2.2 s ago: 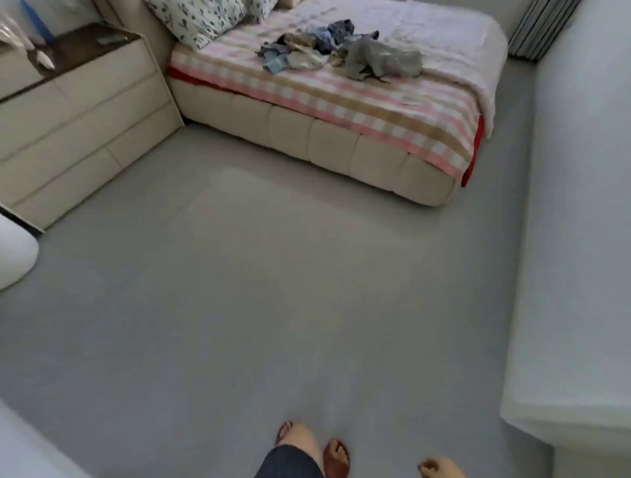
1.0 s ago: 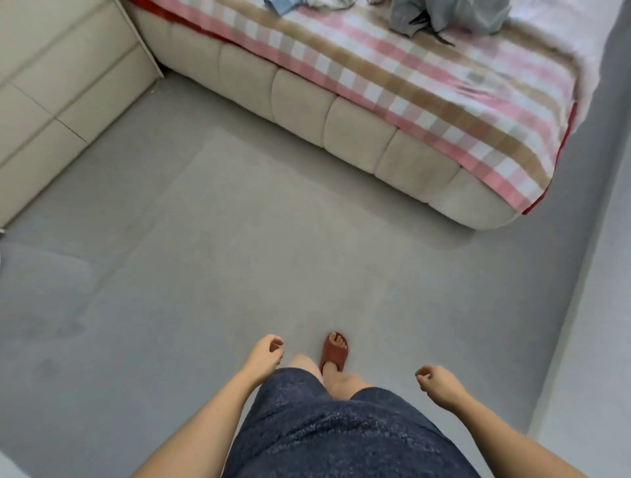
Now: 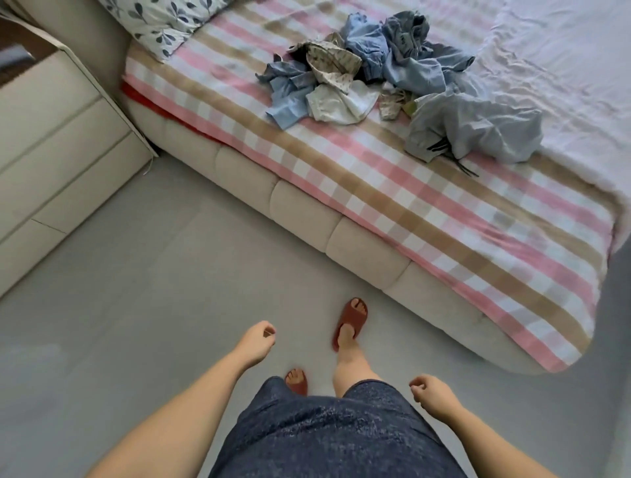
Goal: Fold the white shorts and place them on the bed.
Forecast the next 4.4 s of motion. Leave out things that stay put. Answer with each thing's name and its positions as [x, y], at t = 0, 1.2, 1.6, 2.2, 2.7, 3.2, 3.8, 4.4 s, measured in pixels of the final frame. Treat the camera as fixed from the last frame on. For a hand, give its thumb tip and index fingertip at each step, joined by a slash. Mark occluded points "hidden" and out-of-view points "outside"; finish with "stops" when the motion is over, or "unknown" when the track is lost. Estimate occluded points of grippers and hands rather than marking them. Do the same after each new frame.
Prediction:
white shorts: [341, 104] [341, 104] [341, 104] [341, 104] [342, 100] [338, 52] [327, 25] [324, 15]
left hand: [270, 339]/[273, 336] [269, 174]/[273, 177] [293, 113]/[297, 115] [315, 92]/[320, 93] [311, 101]/[319, 95] [331, 38]/[332, 42] outside outside
right hand: [414, 387]/[410, 388] [345, 189]/[342, 194] [335, 141]/[333, 144] [329, 110]/[328, 108] [324, 106]/[325, 104] [333, 37]/[333, 32] outside outside

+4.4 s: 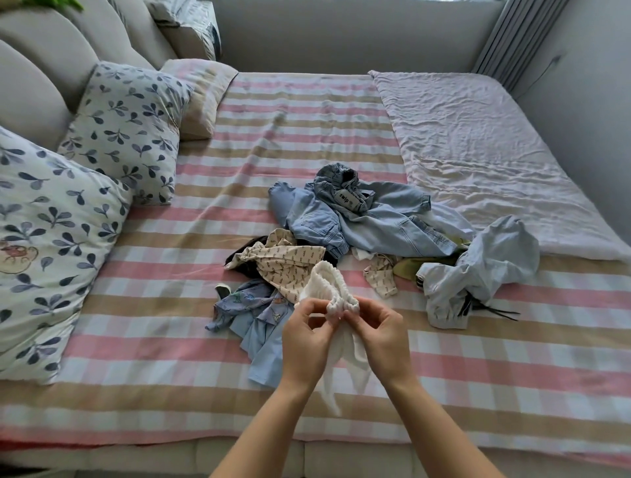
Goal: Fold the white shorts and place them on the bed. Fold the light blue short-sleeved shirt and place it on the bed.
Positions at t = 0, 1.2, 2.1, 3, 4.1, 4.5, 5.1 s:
white shorts: [333, 320] [346, 308] [350, 323] [350, 343] [379, 341] [389, 351] [389, 351]
light blue short-sleeved shirt: [264, 347] [264, 347] [264, 347] [264, 347] [264, 347] [264, 347] [290, 331]
left hand: [339, 309]/[336, 311] [340, 284]/[338, 269] [336, 368]/[338, 359] [343, 310]/[337, 299] [327, 332]/[323, 321] [276, 332]/[276, 322] [283, 336]/[282, 335]
right hand: [342, 310]/[340, 300] [365, 278]/[362, 266] [360, 369]/[357, 359] [369, 314]/[375, 310] [377, 332]/[386, 317] [294, 333]/[302, 319] [317, 315]/[316, 319]

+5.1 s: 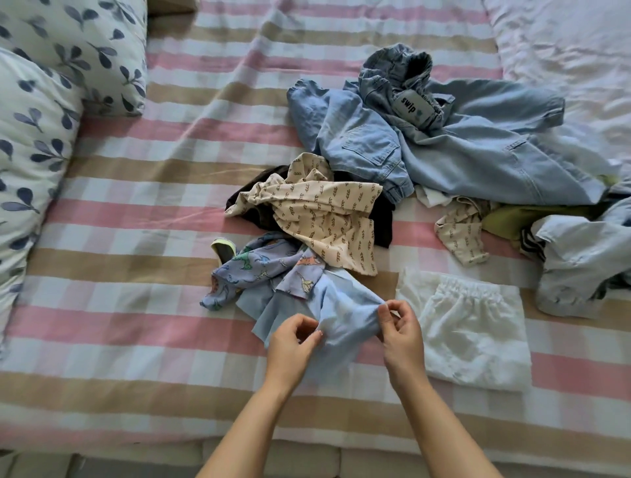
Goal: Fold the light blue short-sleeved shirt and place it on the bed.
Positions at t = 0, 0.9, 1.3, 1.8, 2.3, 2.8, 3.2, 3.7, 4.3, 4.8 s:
light blue short-sleeved shirt: [330, 320] [428, 365] [468, 344] [556, 385] hidden hidden hidden outside [350, 319] [350, 313]
left hand: [320, 331]/[318, 330] [423, 321]/[422, 330] [382, 340]/[371, 340] [394, 268]/[368, 285] [265, 266]/[306, 237] unknown
right hand: [378, 302]/[377, 309] [475, 333]/[473, 320] [540, 272]/[545, 288] outside outside outside unknown

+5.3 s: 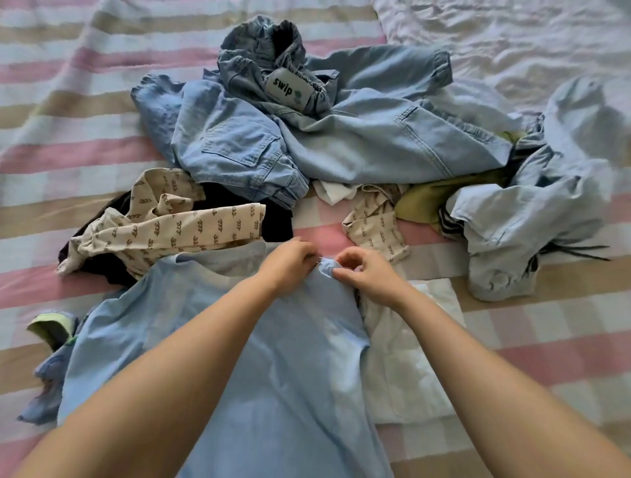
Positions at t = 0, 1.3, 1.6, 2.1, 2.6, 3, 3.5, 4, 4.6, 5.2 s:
light blue short-sleeved shirt: [261, 375] [275, 360] [281, 363] [283, 375] [249, 387] [230, 382] [246, 375] [250, 386] [257, 379] [269, 367]
left hand: [314, 257]/[316, 255] [304, 224]/[303, 231] [310, 238]/[309, 234] [243, 272]/[245, 253] [91, 342]/[86, 315] [99, 318]/[89, 323] [61, 336]/[50, 337] [177, 299]/[190, 284] [139, 283]/[140, 279] [241, 279]/[244, 259]
right hand: [330, 271]/[332, 270] [391, 243]/[393, 252] [400, 268]/[414, 253] [339, 284]/[337, 270] [151, 312]/[138, 300] [137, 282]/[143, 279] [140, 324]/[138, 300] [189, 306]/[204, 299] [210, 297]/[218, 268] [300, 276]/[306, 254]

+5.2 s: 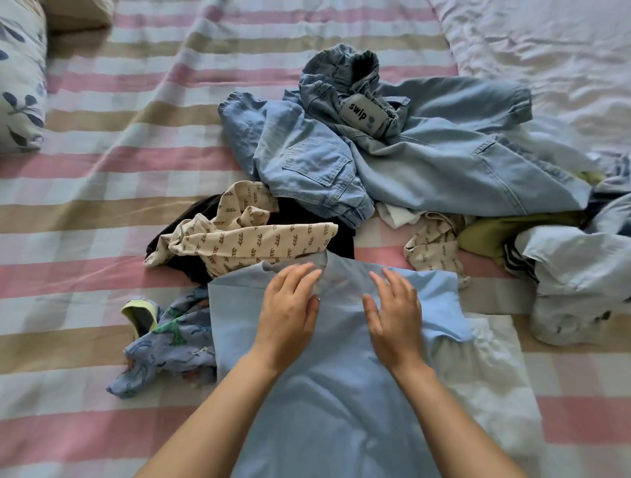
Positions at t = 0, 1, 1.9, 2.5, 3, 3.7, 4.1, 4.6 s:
light blue short-sleeved shirt: [335, 379] [344, 377] [327, 390] [322, 383] [319, 385] [320, 395] [306, 388] [310, 328]
left hand: [314, 292]/[316, 272] [430, 291]/[430, 287] [359, 316]/[364, 287] outside outside outside [163, 368]/[175, 375] [195, 281]/[201, 296]
right hand: [367, 295]/[372, 274] [424, 307]/[429, 297] [380, 367]/[382, 340] outside outside outside [442, 321]/[441, 340] [401, 261]/[405, 263]

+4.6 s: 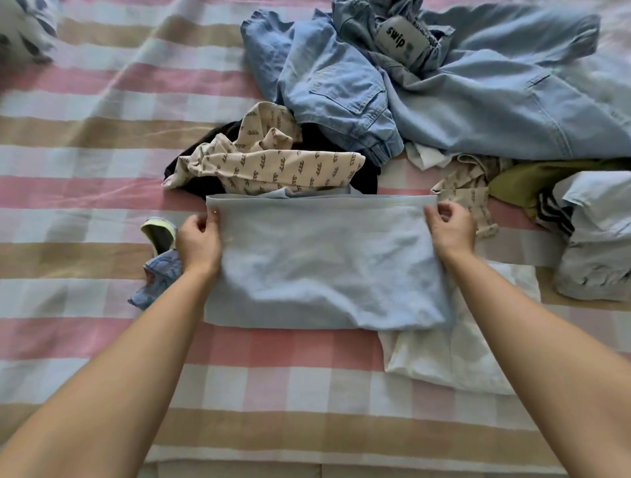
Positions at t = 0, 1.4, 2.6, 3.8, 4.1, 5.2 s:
light blue short-sleeved shirt: [325, 261] [307, 337] [294, 341] [257, 325] [278, 336] [460, 316]
left hand: [213, 206]/[217, 223] [366, 320]/[355, 307] [364, 281]/[370, 280] [230, 337]/[225, 327] [263, 339]/[255, 329] [428, 351]/[398, 322]
right hand: [424, 204]/[427, 209] [421, 392]/[423, 390] [348, 427]/[362, 434] [295, 326]/[293, 328] [321, 332]/[319, 314] [503, 354]/[520, 339]

